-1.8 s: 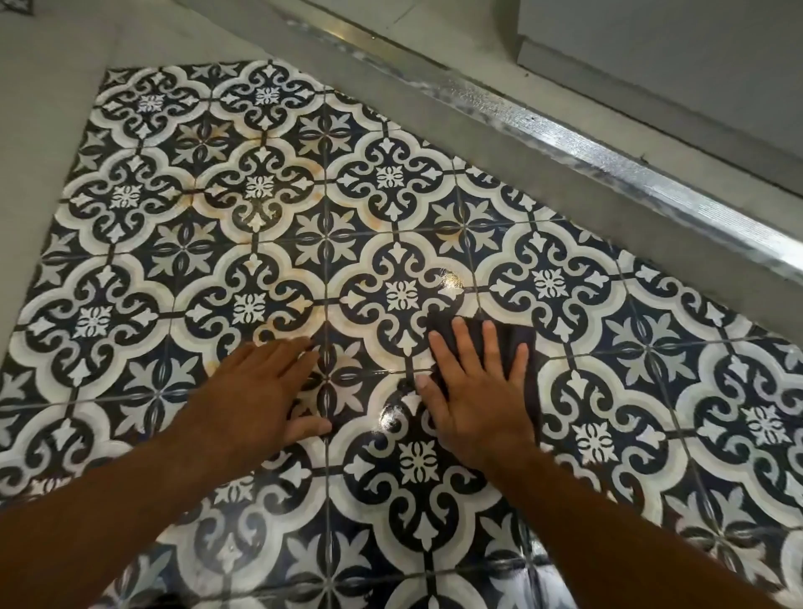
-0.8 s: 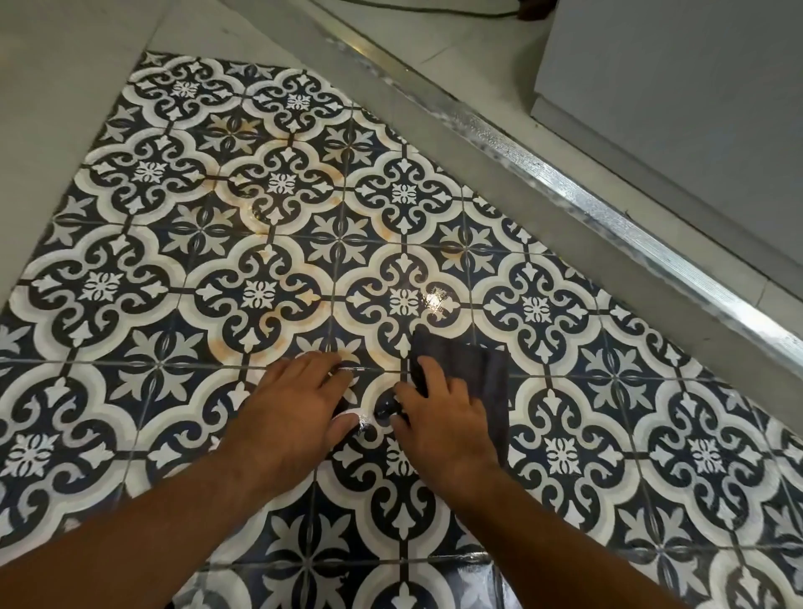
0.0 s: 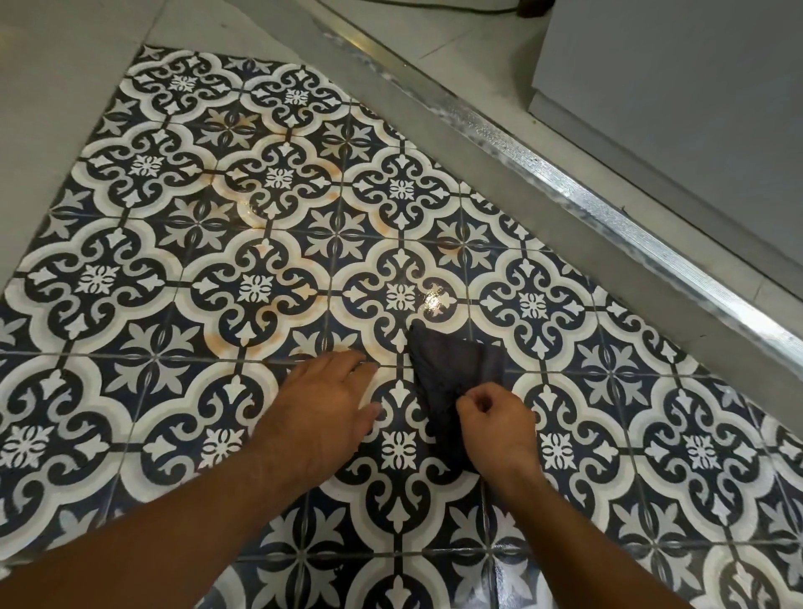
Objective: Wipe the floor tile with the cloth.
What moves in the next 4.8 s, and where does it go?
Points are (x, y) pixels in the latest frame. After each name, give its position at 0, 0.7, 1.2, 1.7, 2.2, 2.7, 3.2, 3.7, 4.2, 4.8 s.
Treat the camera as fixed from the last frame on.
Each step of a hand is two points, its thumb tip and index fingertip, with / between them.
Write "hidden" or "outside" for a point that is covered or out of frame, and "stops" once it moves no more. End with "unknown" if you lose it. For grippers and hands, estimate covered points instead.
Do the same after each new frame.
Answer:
dark cleaning cloth: (454, 388) (458, 389) (455, 379) (452, 376) (429, 367) (419, 357) (375, 356) (354, 373) (313, 384) (287, 374)
left hand: (382, 400)/(377, 356) (451, 382)/(447, 371) (320, 337)/(325, 329) (291, 326)/(287, 316) (279, 360)/(266, 321) (266, 401)/(268, 309) (266, 399)/(268, 308) (263, 393)/(237, 299) (323, 372)/(288, 327) (334, 385)/(316, 337)
right hand: (464, 396)/(460, 407) (470, 379)/(469, 375) (439, 387)/(429, 351) (433, 389)/(424, 376) (384, 361)/(403, 323) (381, 342)/(404, 309) (337, 351)/(355, 317) (313, 369)/(325, 332) (409, 355)/(416, 321) (459, 338)/(488, 315)

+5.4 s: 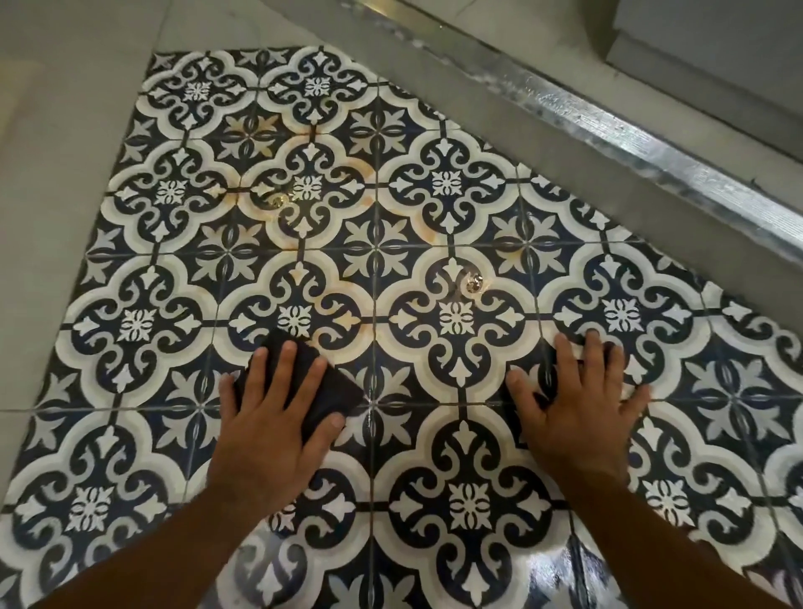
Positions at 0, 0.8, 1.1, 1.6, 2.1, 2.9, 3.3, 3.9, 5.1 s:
dark cleaning cloth: (297, 399) (291, 369) (268, 342) (324, 348) (383, 348) (434, 274) (449, 284) (467, 258) (506, 281)
left hand: (332, 414)/(317, 359) (330, 375)/(308, 326) (303, 348)/(282, 300) (354, 367)/(349, 316) (417, 370)/(409, 318) (466, 281)/(459, 240) (479, 297)/(481, 257) (501, 274)/(499, 236) (423, 331)/(400, 247)
right hand: (516, 372)/(565, 335) (479, 368)/(537, 332) (479, 367)/(535, 333) (479, 365)/(530, 329) (483, 364)/(529, 331) (514, 364)/(533, 327) (514, 366)/(532, 330) (514, 366)/(532, 331) (511, 345)/(541, 323)

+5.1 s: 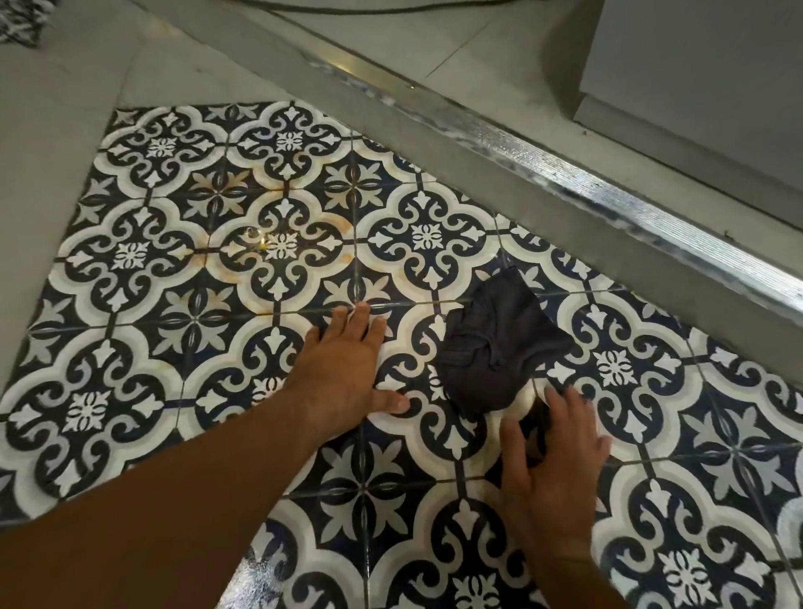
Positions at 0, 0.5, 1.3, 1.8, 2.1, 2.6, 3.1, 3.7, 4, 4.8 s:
dark cleaning cloth: (497, 343) (507, 332) (462, 237) (448, 238) (397, 255) (376, 248) (373, 250) (377, 253) (373, 262) (345, 349)
left hand: (412, 398)/(382, 306) (413, 394)/(383, 303) (410, 388)/(380, 297) (409, 390)/(380, 299) (409, 390)/(379, 301) (410, 390)/(380, 301) (411, 390)/(381, 302) (431, 228)/(403, 192) (415, 248)/(404, 214) (388, 348)/(383, 310)
right hand: (508, 415)/(535, 384) (453, 321)/(482, 280) (421, 232)/(423, 202) (409, 240)/(404, 211) (357, 256)/(344, 227) (329, 248)/(321, 219) (425, 286)/(438, 260) (429, 274)/(437, 254) (428, 279)/(436, 256) (429, 283)/(439, 255)

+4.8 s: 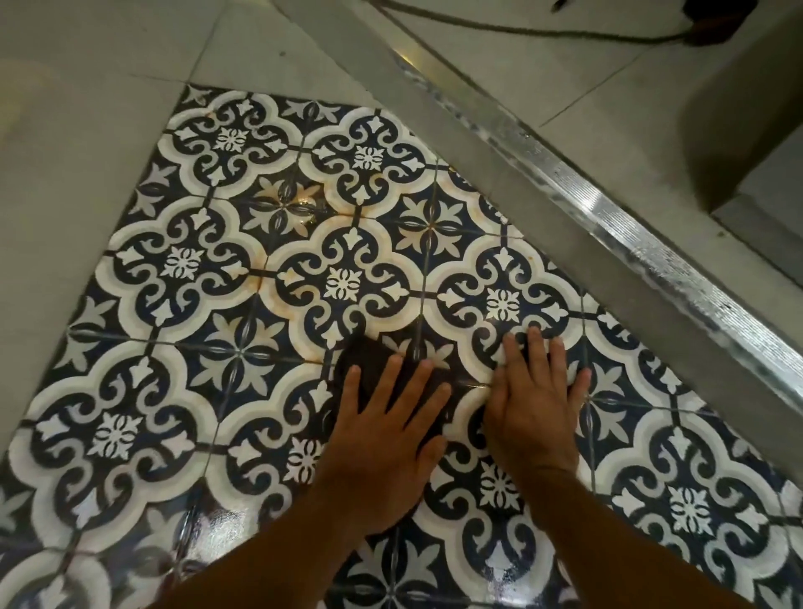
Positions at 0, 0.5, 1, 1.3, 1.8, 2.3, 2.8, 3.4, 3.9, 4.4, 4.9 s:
dark cleaning cloth: (389, 408) (372, 406) (285, 419) (235, 477) (160, 466) (164, 439) (135, 395) (140, 323) (183, 277) (215, 275) (227, 301)
left hand: (442, 434)/(442, 384) (431, 419)/(423, 367) (336, 425)/(330, 371) (278, 506)/(289, 446) (206, 483)/(215, 425) (216, 430)/(216, 380) (183, 372)/(171, 324) (190, 312)/(181, 271) (230, 263)/(222, 226) (259, 269)/(257, 229) (271, 295)/(264, 250)
right hand: (499, 366)/(512, 329) (499, 366)/(513, 330) (498, 367)/(514, 331) (488, 364)/(507, 332) (450, 352)/(469, 323) (459, 320)/(482, 314) (452, 318)/(472, 289) stops

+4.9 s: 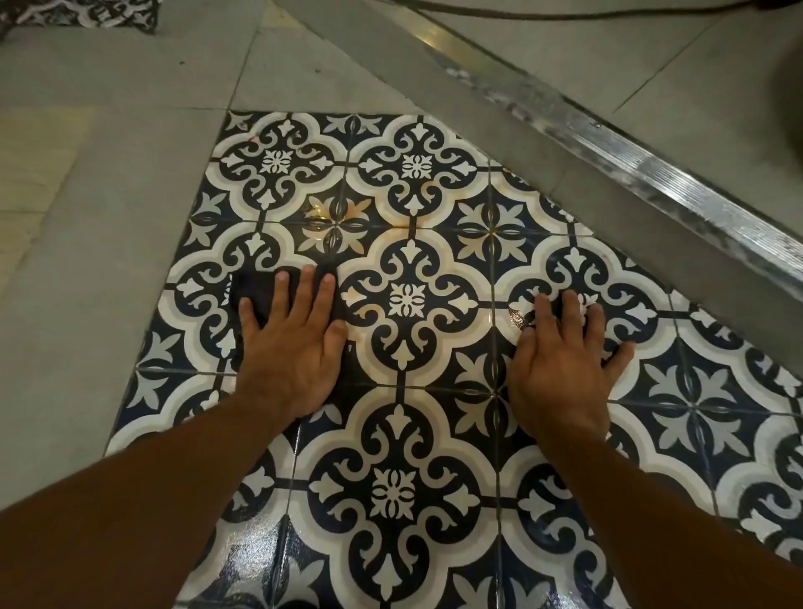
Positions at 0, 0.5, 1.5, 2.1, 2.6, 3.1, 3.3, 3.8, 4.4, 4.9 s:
dark cleaning cloth: (290, 326) (328, 370) (420, 383) (420, 383) (465, 376) (453, 384) (526, 305) (546, 265) (529, 226) (537, 246)
left hand: (337, 318)/(324, 272) (381, 349)/(357, 299) (310, 328)/(276, 271) (295, 323)/(276, 286) (289, 320)/(276, 284) stops
right hand: (528, 328)/(546, 289) (526, 329)/(546, 290) (525, 325)/(544, 298) (463, 310)/(499, 282) (411, 353)/(436, 312) (402, 367)/(417, 325) (481, 286)/(507, 255) (506, 248)/(528, 222) (491, 216)/(505, 188) (505, 233)/(526, 212)

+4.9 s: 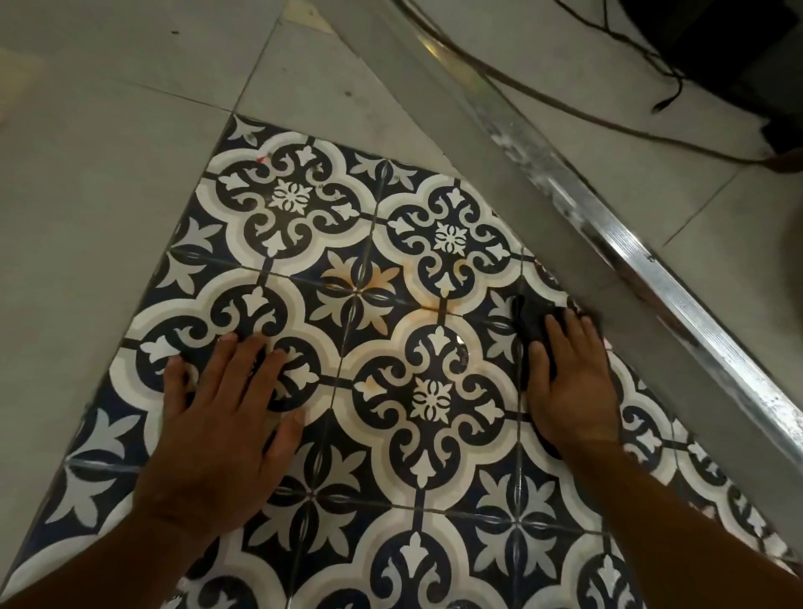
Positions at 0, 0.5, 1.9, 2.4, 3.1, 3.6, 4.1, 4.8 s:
dark cleaning cloth: (562, 354) (510, 279) (388, 221) (366, 213) (327, 237) (315, 236) (451, 246) (451, 323)
right hand: (539, 341)/(555, 316) (489, 271)/(497, 242) (358, 220)/(361, 187) (332, 211)/(334, 177) (308, 250)/(295, 214) (293, 251)/(278, 216) (426, 242)/(428, 213) (422, 323)/(422, 280)

